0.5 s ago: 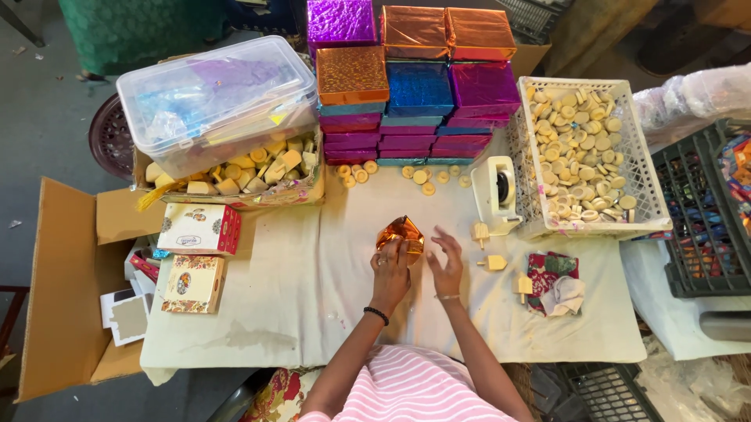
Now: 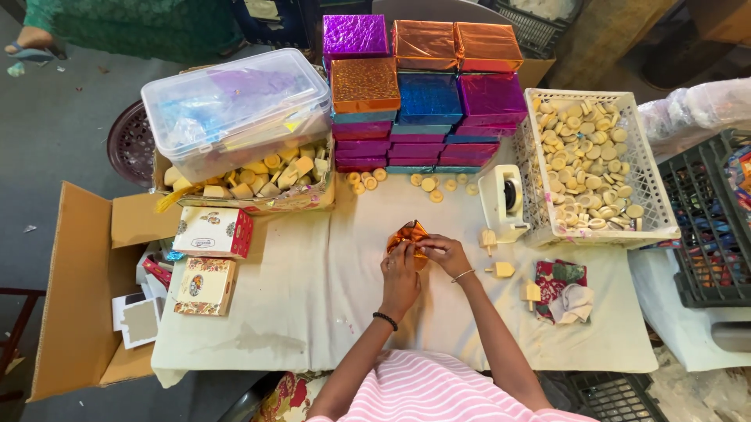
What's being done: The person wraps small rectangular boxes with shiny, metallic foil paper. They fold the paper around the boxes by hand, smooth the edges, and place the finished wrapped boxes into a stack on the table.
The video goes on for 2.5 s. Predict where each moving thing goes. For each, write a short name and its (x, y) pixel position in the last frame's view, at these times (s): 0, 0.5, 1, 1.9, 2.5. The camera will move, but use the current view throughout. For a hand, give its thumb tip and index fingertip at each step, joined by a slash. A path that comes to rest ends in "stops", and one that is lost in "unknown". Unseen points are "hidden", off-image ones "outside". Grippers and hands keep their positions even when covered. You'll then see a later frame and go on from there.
left hand: (414, 272)/(412, 245) (394, 243)/(386, 239) (397, 239)/(397, 237) (397, 228)/(400, 231) (401, 227)/(400, 231)
right hand: (423, 250)/(419, 242) (421, 248)/(416, 239) (421, 244)/(417, 235) (421, 248)/(429, 234) (434, 218)/(425, 238)

